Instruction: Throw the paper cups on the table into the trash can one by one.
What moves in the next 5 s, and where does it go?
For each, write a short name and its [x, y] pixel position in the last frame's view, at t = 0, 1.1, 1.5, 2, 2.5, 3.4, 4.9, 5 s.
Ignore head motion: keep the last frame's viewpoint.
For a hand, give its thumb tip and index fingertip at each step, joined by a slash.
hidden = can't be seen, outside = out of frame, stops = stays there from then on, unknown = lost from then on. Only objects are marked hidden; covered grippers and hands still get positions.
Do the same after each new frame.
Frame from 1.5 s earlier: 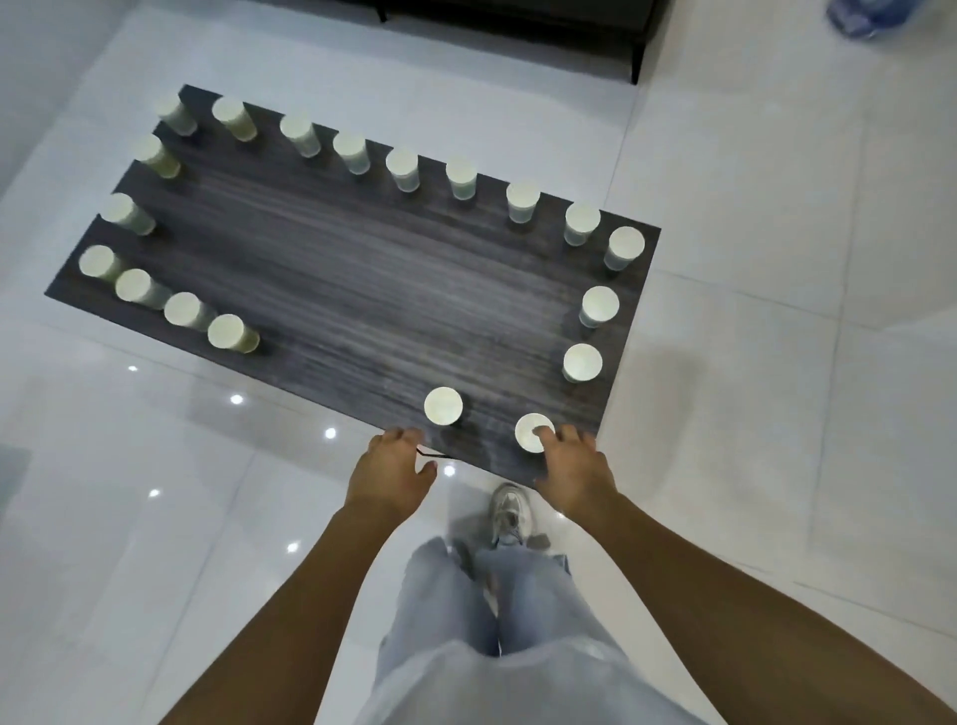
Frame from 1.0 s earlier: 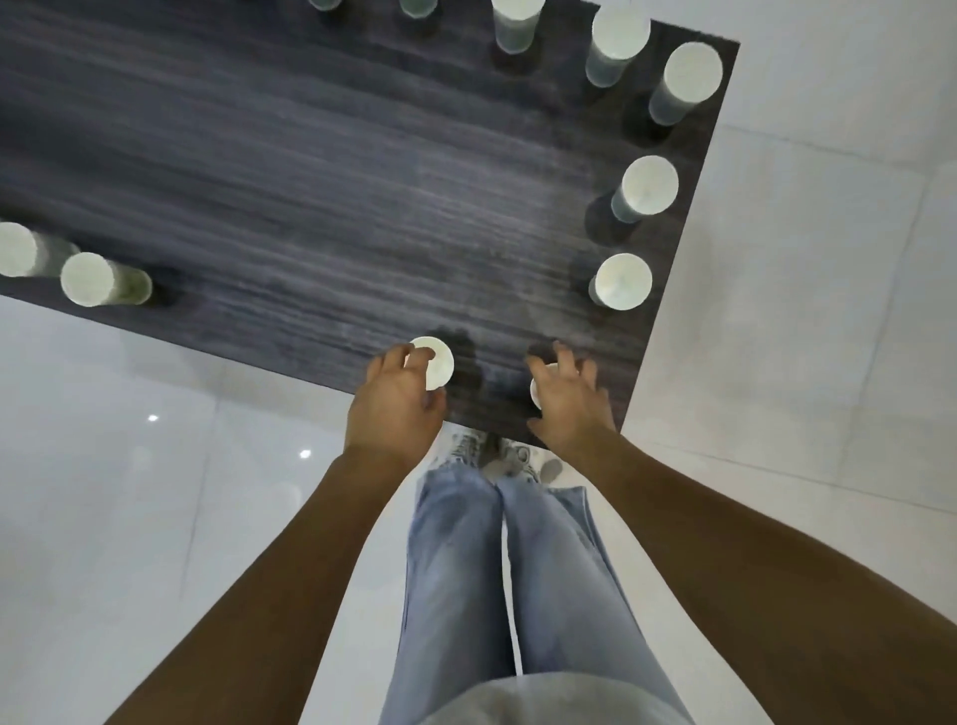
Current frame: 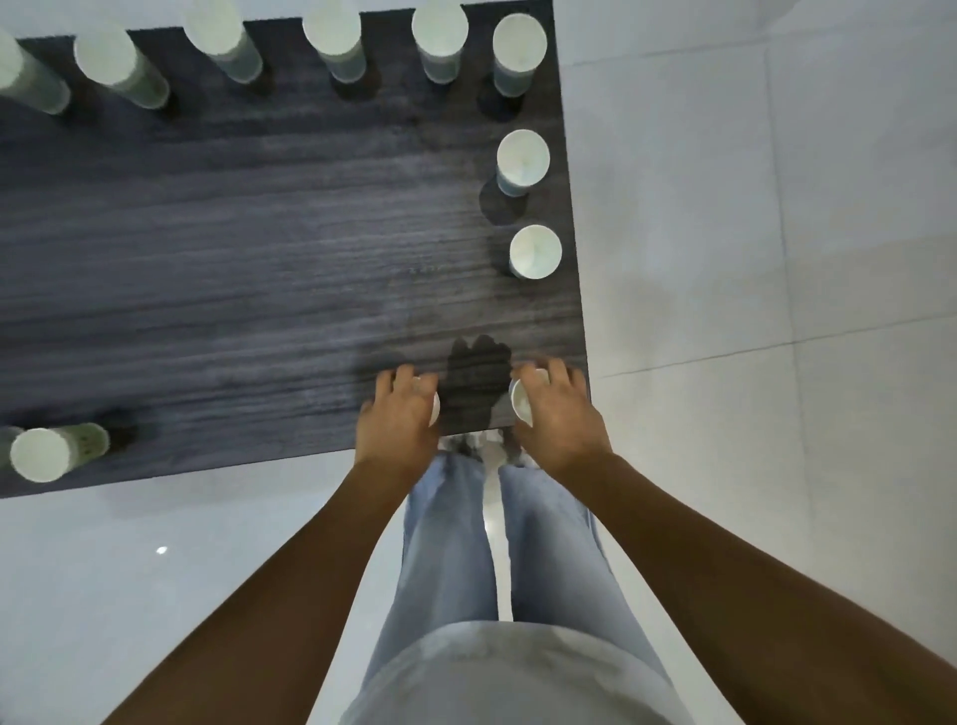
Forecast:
white paper cup: [428, 407] outside outside outside outside outside outside outside
white paper cup: [523, 398] outside outside outside outside outside hidden hidden
left hand: [436, 416]/[431, 376] outside outside outside outside outside outside outside
right hand: [510, 420]/[515, 366] outside outside outside outside outside outside outside

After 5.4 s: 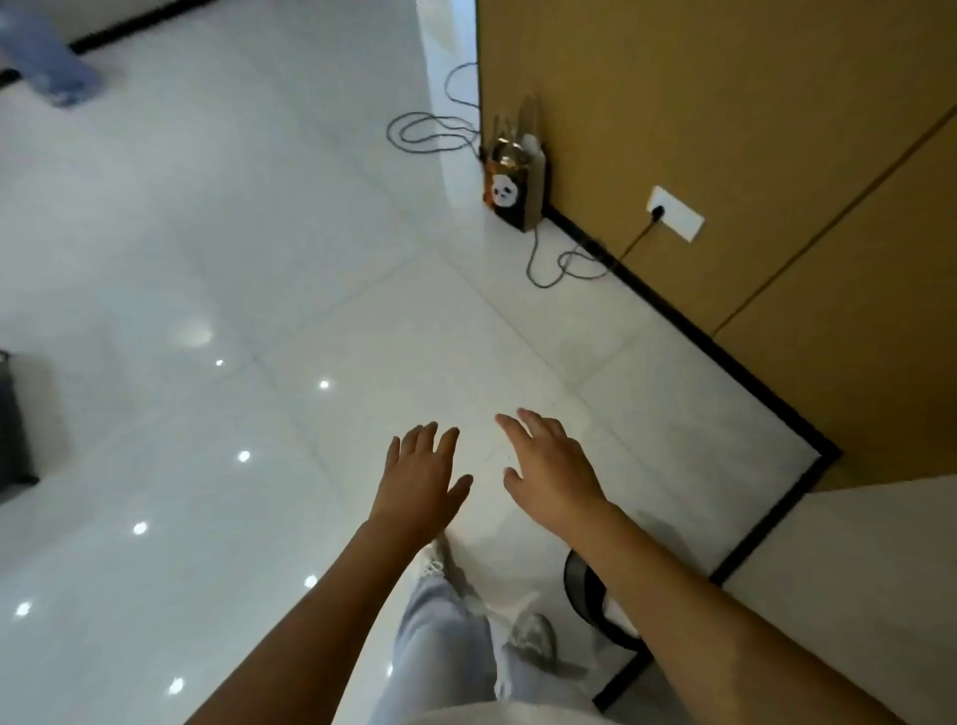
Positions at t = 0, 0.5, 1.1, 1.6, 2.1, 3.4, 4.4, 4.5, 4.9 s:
left hand: [472, 469]/[452, 420] outside outside outside outside outside outside outside outside
right hand: [504, 464]/[500, 408] [36, 554]/outside outside outside outside outside outside outside outside

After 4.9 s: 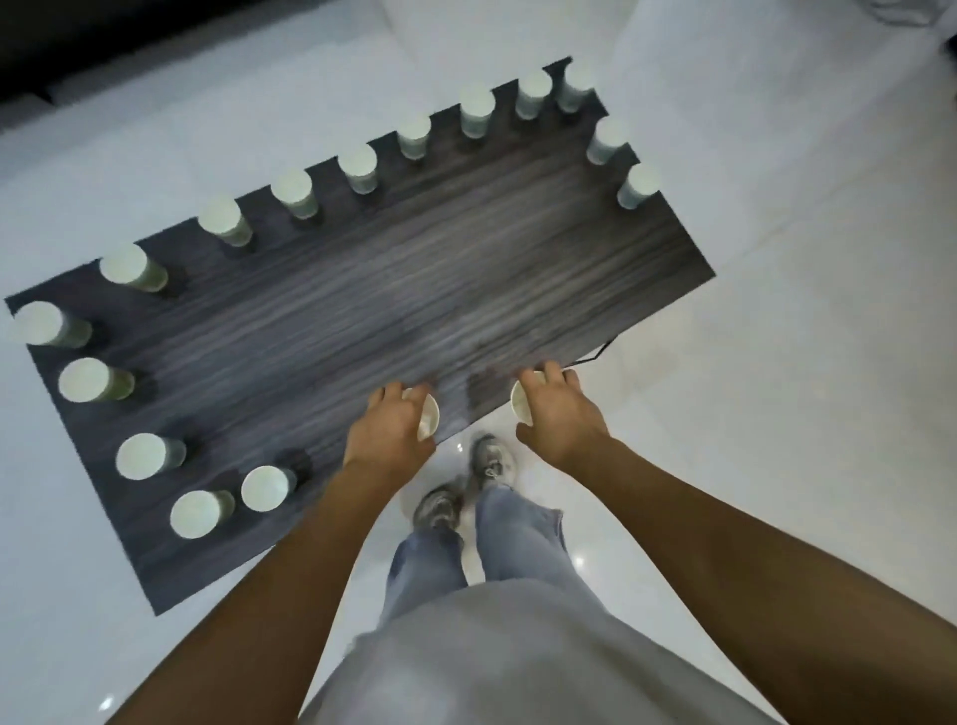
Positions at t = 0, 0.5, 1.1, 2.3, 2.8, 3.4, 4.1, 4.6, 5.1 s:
white paper cup: [425, 416] [761, 466] outside outside outside outside outside outside outside
white paper cup with green print: [523, 401] [859, 511] outside outside outside outside outside outside outside
left hand: [431, 433]/[422, 388] [742, 484]/[762, 421] outside outside outside outside outside outside outside
right hand: [520, 422]/[520, 373] [851, 531]/[889, 473] outside outside outside outside outside outside outside

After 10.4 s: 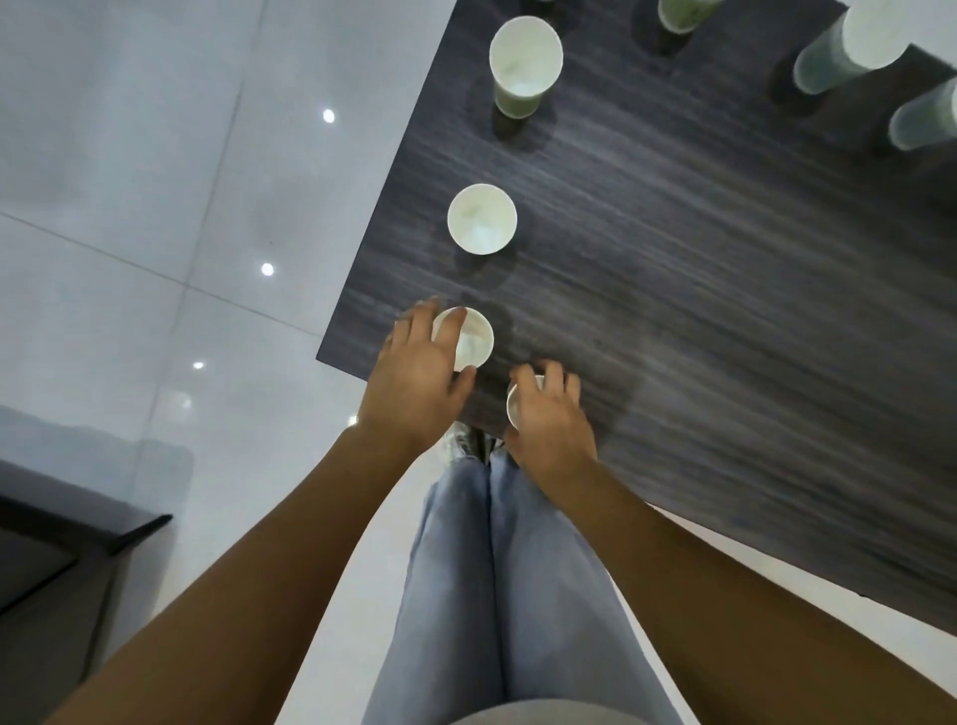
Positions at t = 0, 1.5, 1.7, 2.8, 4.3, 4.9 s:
white paper cup with green print: [464, 338] outside outside outside outside outside
white paper cup with blue print: [522, 402] outside outside outside outside outside
left hand: [470, 363]/[456, 304] outside outside outside outside outside
right hand: [506, 428]/[515, 369] outside outside outside outside outside

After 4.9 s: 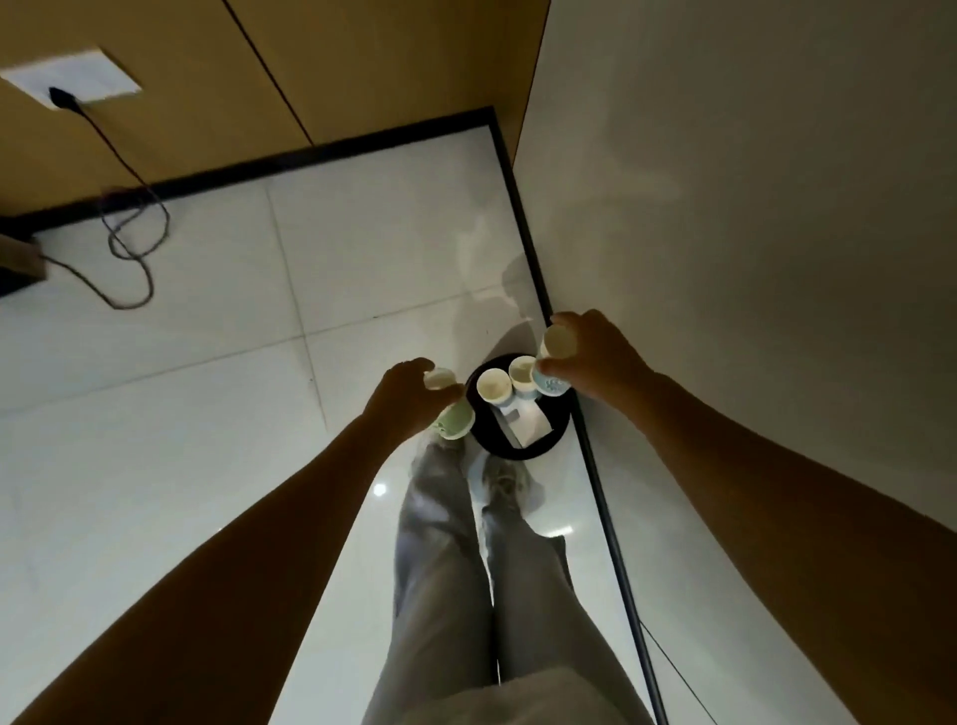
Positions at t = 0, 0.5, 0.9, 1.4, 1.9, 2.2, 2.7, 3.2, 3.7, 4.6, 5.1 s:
white paper cup with green print: [447, 404] [487, 367] [497, 377] [472, 374] hidden hidden hidden hidden hidden hidden hidden
white paper cup with blue print: [555, 359] [521, 350] [521, 369] hidden hidden hidden hidden hidden hidden hidden hidden
left hand: [464, 383]/[436, 374] [495, 364]/[477, 345] [510, 388]/[494, 358] [431, 393]/[405, 351] outside outside outside outside unknown
right hand: [535, 362]/[552, 314] [509, 352]/[518, 321] [517, 390]/[513, 346] [470, 366]/[449, 317] outside outside outside outside unknown

